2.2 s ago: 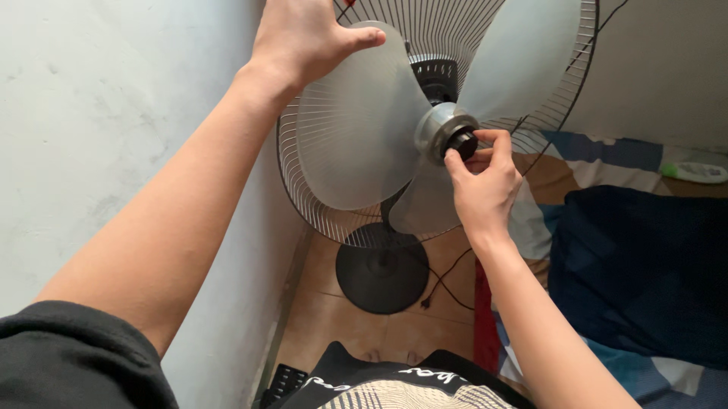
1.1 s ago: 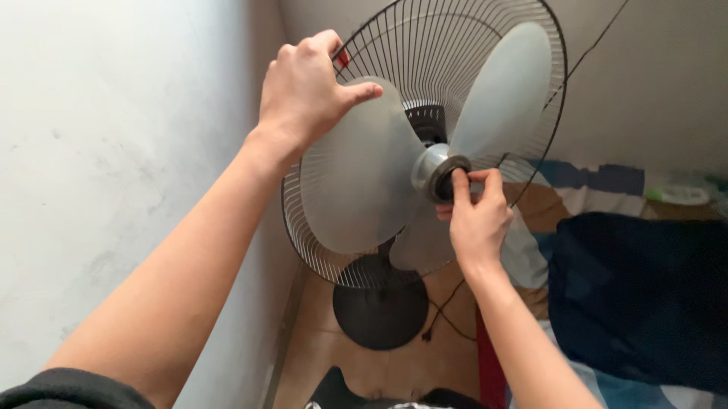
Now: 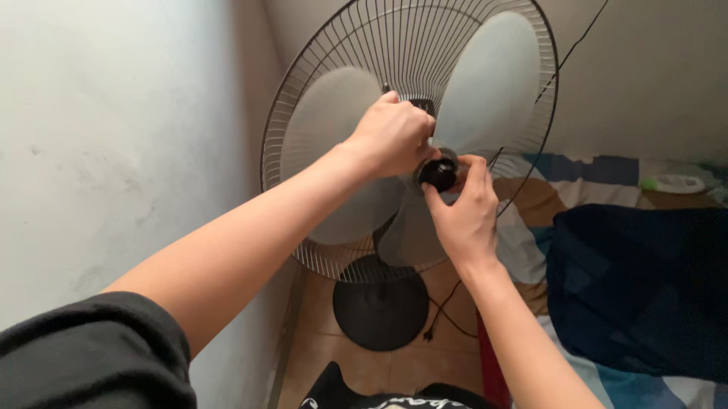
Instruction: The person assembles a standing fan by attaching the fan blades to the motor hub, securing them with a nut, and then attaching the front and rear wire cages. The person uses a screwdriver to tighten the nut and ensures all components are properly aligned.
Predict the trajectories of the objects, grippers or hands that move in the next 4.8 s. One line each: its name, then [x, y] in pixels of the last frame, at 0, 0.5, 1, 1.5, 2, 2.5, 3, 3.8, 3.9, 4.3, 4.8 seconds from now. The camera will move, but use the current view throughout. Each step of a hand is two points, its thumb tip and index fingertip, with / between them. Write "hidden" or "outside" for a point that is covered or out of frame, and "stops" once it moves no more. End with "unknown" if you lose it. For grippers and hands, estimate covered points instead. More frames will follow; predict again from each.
left hand: [434, 156]/[420, 139] [434, 155]/[421, 139] [434, 161]/[418, 143] [431, 168]/[416, 146] [428, 169]/[418, 147] [430, 159]/[416, 144] [425, 173]/[411, 143] stops
right hand: [429, 180]/[456, 166] [440, 164]/[458, 177] [435, 177]/[457, 185] [458, 151]/[440, 201] [424, 178]/[459, 172] [443, 167]/[437, 198] [462, 161]/[431, 202] [431, 173]/[455, 177] [441, 161]/[443, 185] [453, 156]/[432, 193] [424, 173]/[469, 160]

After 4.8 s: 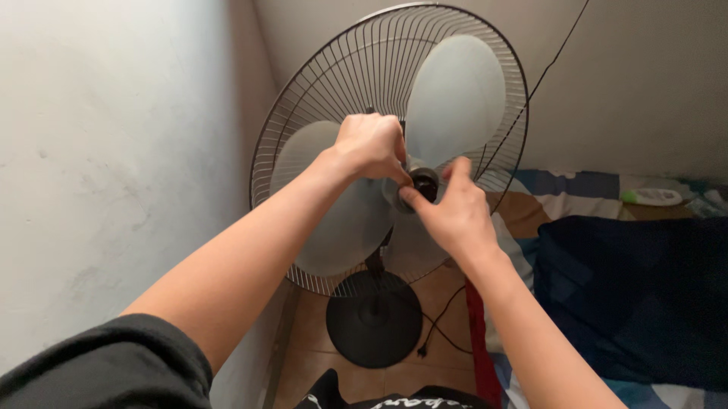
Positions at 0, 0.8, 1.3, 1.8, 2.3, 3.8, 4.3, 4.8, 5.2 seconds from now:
right hand: [407, 194]/[448, 182] [438, 187]/[406, 215] [405, 208]/[429, 194] [417, 193]/[432, 186] [409, 200]/[428, 184] [412, 197]/[431, 177] [414, 186]/[440, 170] [414, 181]/[441, 167] [416, 182]/[436, 179]

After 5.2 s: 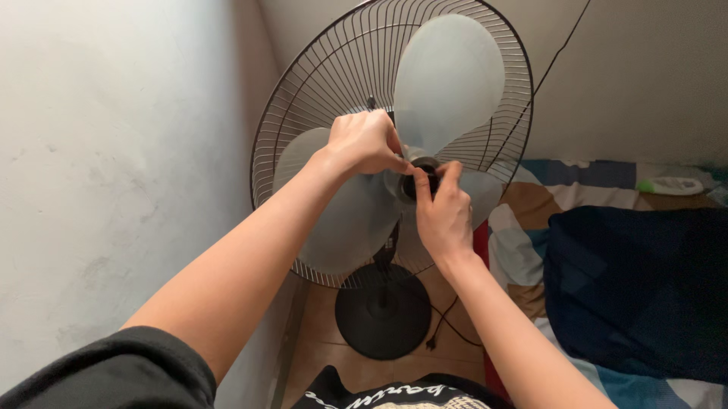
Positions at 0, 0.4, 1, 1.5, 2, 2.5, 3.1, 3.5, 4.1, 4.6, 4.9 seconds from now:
black blade nut: [422, 182] [421, 182] [418, 183] [414, 185] stops
right hand: [418, 176]/[439, 172] [416, 180]/[436, 174] [409, 181]/[435, 164] [412, 174]/[439, 175] [416, 174]/[433, 182] [410, 179]/[427, 184] [400, 188]/[420, 173] [408, 179]/[426, 180] [405, 178]/[428, 179] [408, 174]/[418, 191] [403, 187]/[426, 182]

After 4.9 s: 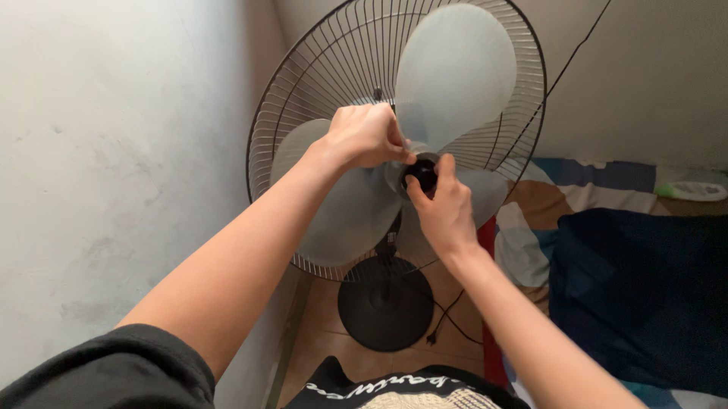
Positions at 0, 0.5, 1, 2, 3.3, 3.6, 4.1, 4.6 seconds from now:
black blade nut: [420, 176] [418, 176] [422, 179] [421, 182] [413, 189] [402, 182] stops
translucent three-blade fan propeller: [408, 169] [406, 170] [408, 174] [410, 176] [404, 184] [400, 170] [396, 170] [403, 168]
left hand: [409, 163]/[395, 151] [409, 163]/[395, 151] [411, 167]/[393, 155] [410, 168]/[394, 159] [396, 177]/[390, 156] [340, 119]/[339, 105] [248, 102]/[259, 94] [265, 76]/[271, 120]
right hand: [410, 178]/[433, 174] [414, 197]/[418, 172] [434, 165]/[407, 180] [421, 172]/[417, 206] [412, 188]/[429, 217] [448, 156]/[454, 157] [489, 102]/[457, 84] [396, 279]/[385, 273]

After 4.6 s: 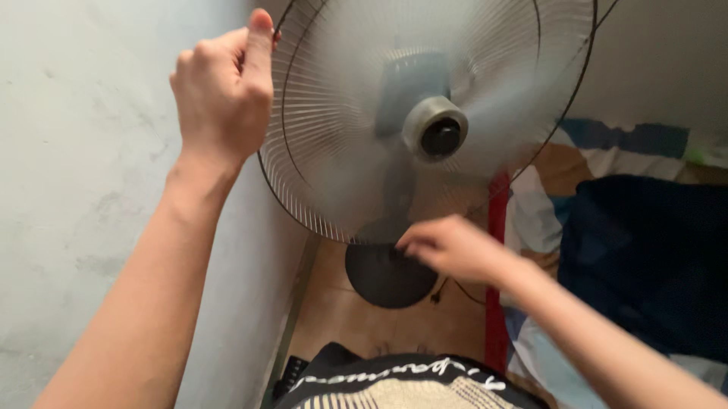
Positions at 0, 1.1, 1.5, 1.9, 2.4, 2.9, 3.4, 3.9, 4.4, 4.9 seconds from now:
translucent three-blade fan propeller: [432, 128] [424, 121] [405, 146] stops
left hand: [263, 12]/[271, 73] [263, 23]/[265, 47] [346, 140]/[299, 72] [349, 217]/[340, 171] [387, 308]/[369, 239] outside/[422, 364] outside outside outside outside
right hand: [415, 251]/[402, 244] [473, 103]/[469, 51] [490, 195]/[521, 150] [664, 288]/[609, 237] outside/[678, 322] outside outside outside outside outside

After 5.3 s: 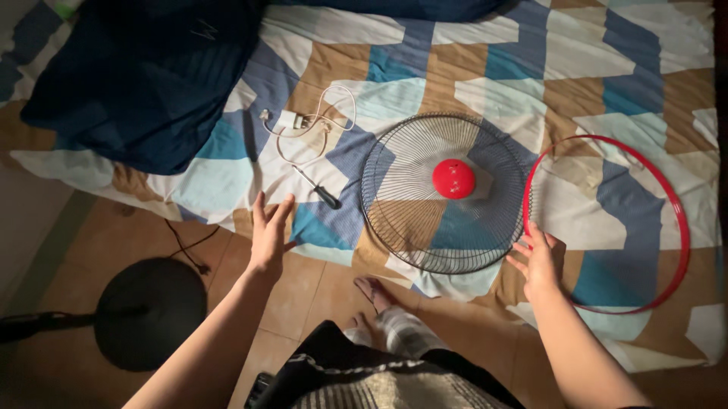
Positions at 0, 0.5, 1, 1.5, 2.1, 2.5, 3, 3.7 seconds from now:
red plastic cage ring: [606, 224] [606, 224] [606, 224] [604, 196] [529, 26] [291, 113] hidden hidden
left hand: [290, 199]/[261, 193] [340, 219]/[320, 219] [390, 208]/[367, 218] [397, 209]/[380, 221] [391, 100]/[380, 104] [79, 164]/[76, 154] outside outside
right hand: [532, 224]/[531, 228] [516, 245]/[515, 251] [527, 231]/[543, 227] [528, 222]/[528, 224] [486, 99]/[485, 96] [332, 194]/[306, 193] [106, 234]/[68, 178] outside

